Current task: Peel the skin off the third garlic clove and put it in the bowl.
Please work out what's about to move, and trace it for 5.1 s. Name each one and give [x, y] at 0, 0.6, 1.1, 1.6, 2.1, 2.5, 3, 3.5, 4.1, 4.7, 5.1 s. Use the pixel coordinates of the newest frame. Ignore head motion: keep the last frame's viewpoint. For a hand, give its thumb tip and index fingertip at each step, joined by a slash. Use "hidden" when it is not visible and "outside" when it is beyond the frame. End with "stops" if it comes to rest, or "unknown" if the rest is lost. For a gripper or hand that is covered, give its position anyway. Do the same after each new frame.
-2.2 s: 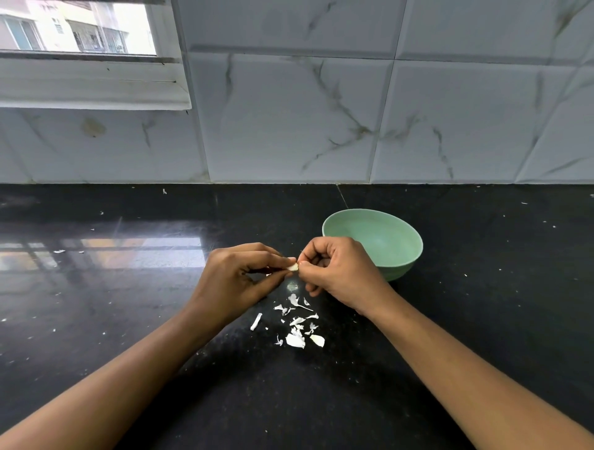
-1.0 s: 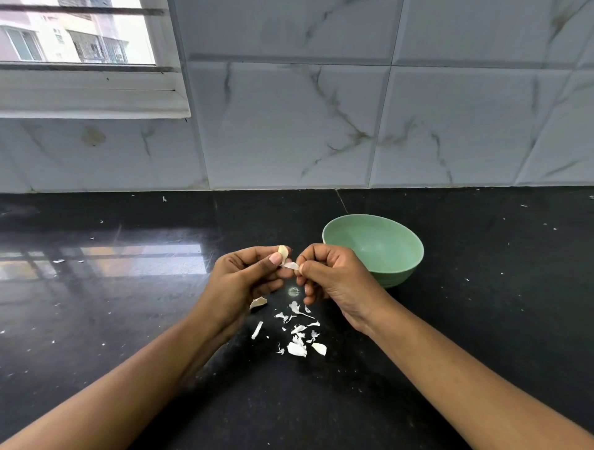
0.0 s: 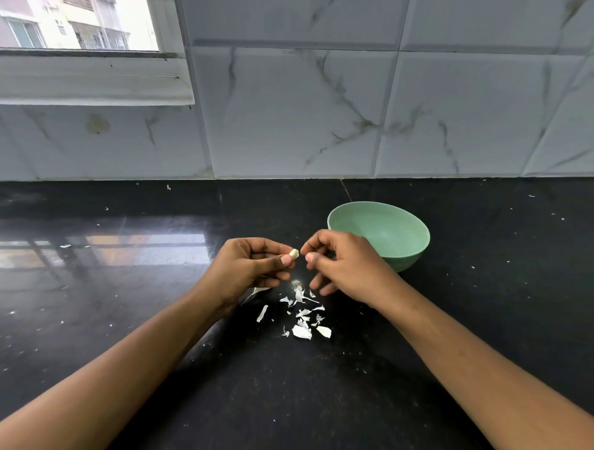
small garlic clove: [293, 254] [301, 258] [299, 246] [287, 243] [295, 251] [299, 250] [300, 252] [299, 247] [302, 249] [285, 231] [294, 244]
left hand: [291, 260]/[294, 255] [299, 261]/[303, 256] [296, 252]/[300, 246] [287, 246]/[290, 245] [293, 254]/[299, 250] [294, 254]/[298, 249] [294, 255]/[298, 248] [295, 250]/[296, 245] [298, 253]/[301, 246] [285, 238]/[286, 233] [293, 252]/[292, 248]
right hand: [310, 253]/[302, 255] [305, 255]/[308, 263] [303, 242]/[306, 252] [302, 268]/[303, 279] [310, 247]/[306, 252] [304, 250]/[302, 255] [306, 246]/[304, 253] [303, 242]/[301, 248] [303, 245]/[304, 251] [301, 244]/[303, 249] [297, 255]/[306, 262]

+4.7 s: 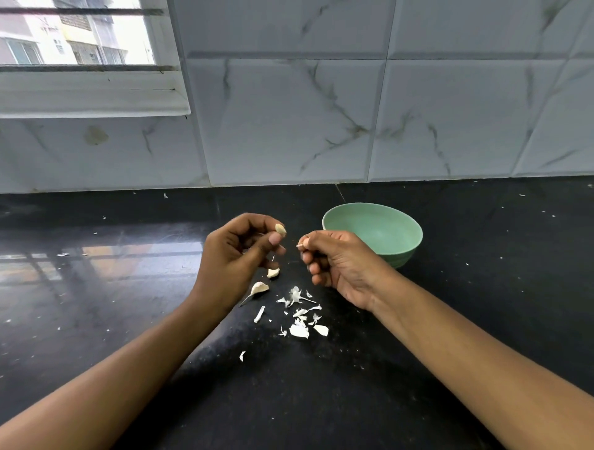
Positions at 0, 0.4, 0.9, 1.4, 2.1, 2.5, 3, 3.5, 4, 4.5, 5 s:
small garlic clove: [280, 230] [289, 244] [293, 245] [295, 248] [297, 246] [291, 242] [296, 251] [298, 251] [295, 245] [297, 248] [289, 236]
left hand: [280, 237]/[281, 232] [289, 251]/[288, 248] [293, 256]/[288, 246] [297, 256]/[297, 242] [300, 257]/[299, 238] [297, 256]/[291, 240] [304, 263]/[297, 252] [304, 263]/[296, 253] [300, 258]/[294, 243] [302, 260]/[296, 247] [289, 246]/[292, 236]
right hand: [296, 244]/[298, 248] [293, 254]/[302, 261] [302, 238]/[297, 243] [302, 243]/[301, 250] [297, 248]/[297, 254] [294, 243]/[293, 243] [301, 248]/[301, 253] [299, 250]/[304, 255] [301, 240]/[299, 247] [301, 245]/[302, 251] [300, 232]/[297, 247]

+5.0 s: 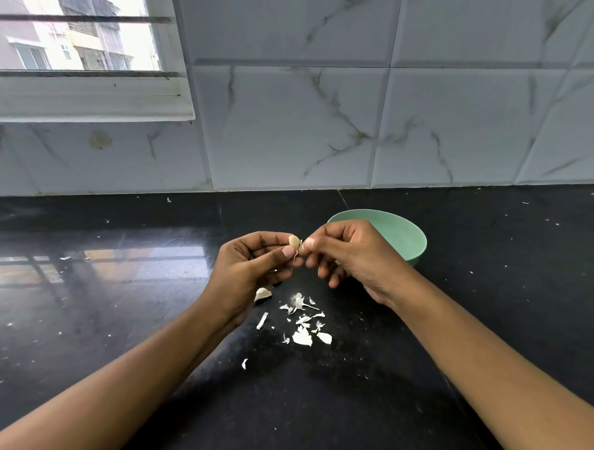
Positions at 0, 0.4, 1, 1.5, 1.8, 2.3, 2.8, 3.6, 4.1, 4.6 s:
small garlic clove: [293, 242] [291, 241] [301, 253] [295, 252] [295, 251] [297, 251] [299, 247] [295, 245] [293, 255] [285, 242]
left hand: [293, 253]/[296, 242] [291, 251]/[297, 238] [304, 262]/[303, 247] [302, 260]/[298, 248] [303, 259]/[297, 250] [303, 259]/[297, 245] [303, 255]/[304, 247] [295, 253]/[303, 250] [293, 255]/[301, 258] [283, 243]/[296, 240]
right hand: [304, 239]/[301, 254] [298, 260]/[311, 253] [305, 246]/[303, 254] [299, 253]/[300, 250] [296, 253]/[304, 249] [300, 248]/[305, 248] [300, 247]/[307, 246] [298, 247]/[301, 245] [298, 255]/[299, 251] [301, 256]/[304, 252]

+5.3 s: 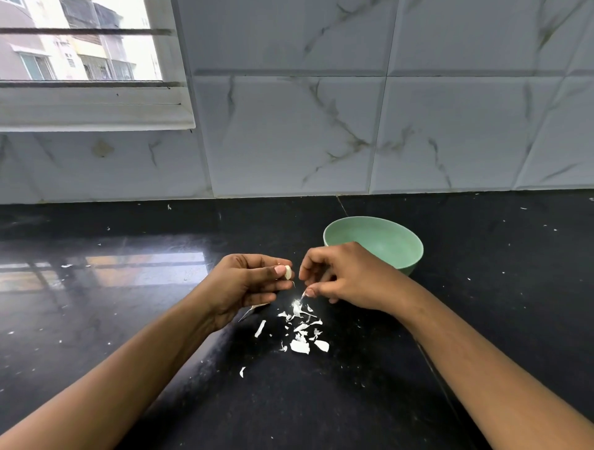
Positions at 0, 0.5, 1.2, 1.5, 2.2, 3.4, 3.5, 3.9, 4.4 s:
small garlic clove: [288, 273] [291, 269] [297, 271] [298, 270] [297, 263] stops
right hand: [306, 288]/[303, 281] [304, 269]/[299, 272] [300, 267]/[301, 274] [296, 268]/[304, 273] [299, 259]/[299, 265] [294, 259]/[301, 259] [296, 257]/[307, 245] [296, 254]/[308, 231] [298, 257]/[301, 237]

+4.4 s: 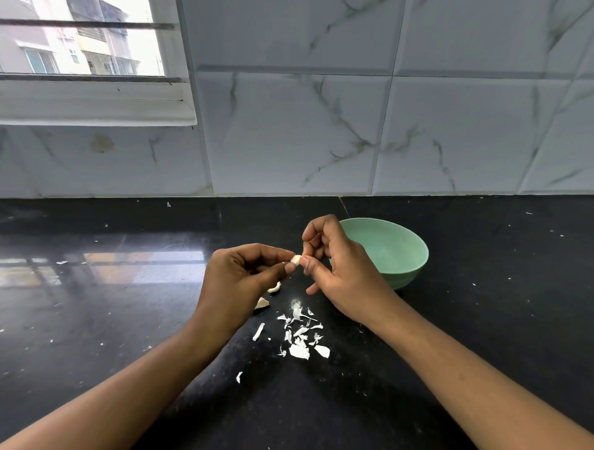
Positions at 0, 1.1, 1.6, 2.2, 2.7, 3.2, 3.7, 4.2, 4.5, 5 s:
small garlic clove: [296, 261] [281, 250] [285, 255] [301, 269] [305, 273] [301, 265] [296, 266] [296, 261] [296, 260] [301, 274]
left hand: [294, 267]/[295, 256] [280, 253]/[288, 247] [287, 257]/[290, 254] [299, 271]/[302, 272] [303, 273]/[304, 272] [300, 276]/[300, 259] [294, 271]/[300, 258] [291, 267]/[298, 255] [292, 265]/[295, 251] [301, 278]/[303, 266]
right hand: [299, 258]/[303, 238] [293, 276]/[296, 257] [310, 263]/[297, 268] [300, 263]/[300, 264] [301, 260]/[303, 274] [302, 265]/[304, 264] [297, 263]/[301, 282] [298, 257]/[308, 273] [304, 255]/[301, 263] [302, 274]/[308, 279]

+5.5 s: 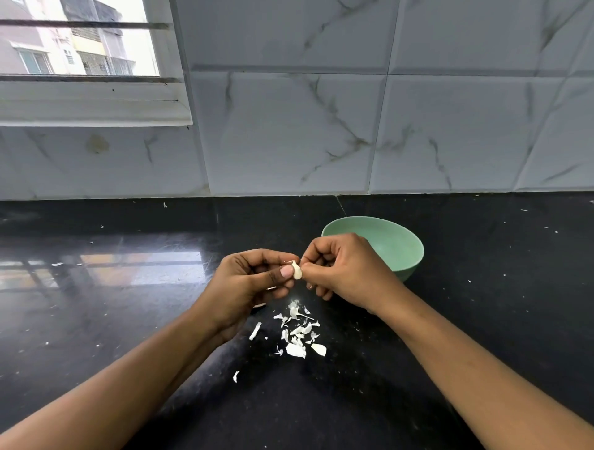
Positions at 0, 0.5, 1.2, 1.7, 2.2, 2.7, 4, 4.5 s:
left hand: [292, 274]/[298, 263] [292, 267]/[298, 262] [283, 267]/[292, 258] [283, 266]/[290, 260] [283, 261]/[284, 264] [295, 268]/[292, 271] [284, 260]/[287, 260] [288, 266]/[291, 260]
right hand: [297, 270]/[302, 275] [295, 265]/[303, 272] [300, 277]/[300, 283] [295, 270]/[293, 269] [292, 269]/[294, 273] [296, 267]/[306, 273] [295, 260]/[298, 270] [304, 259]/[307, 262]

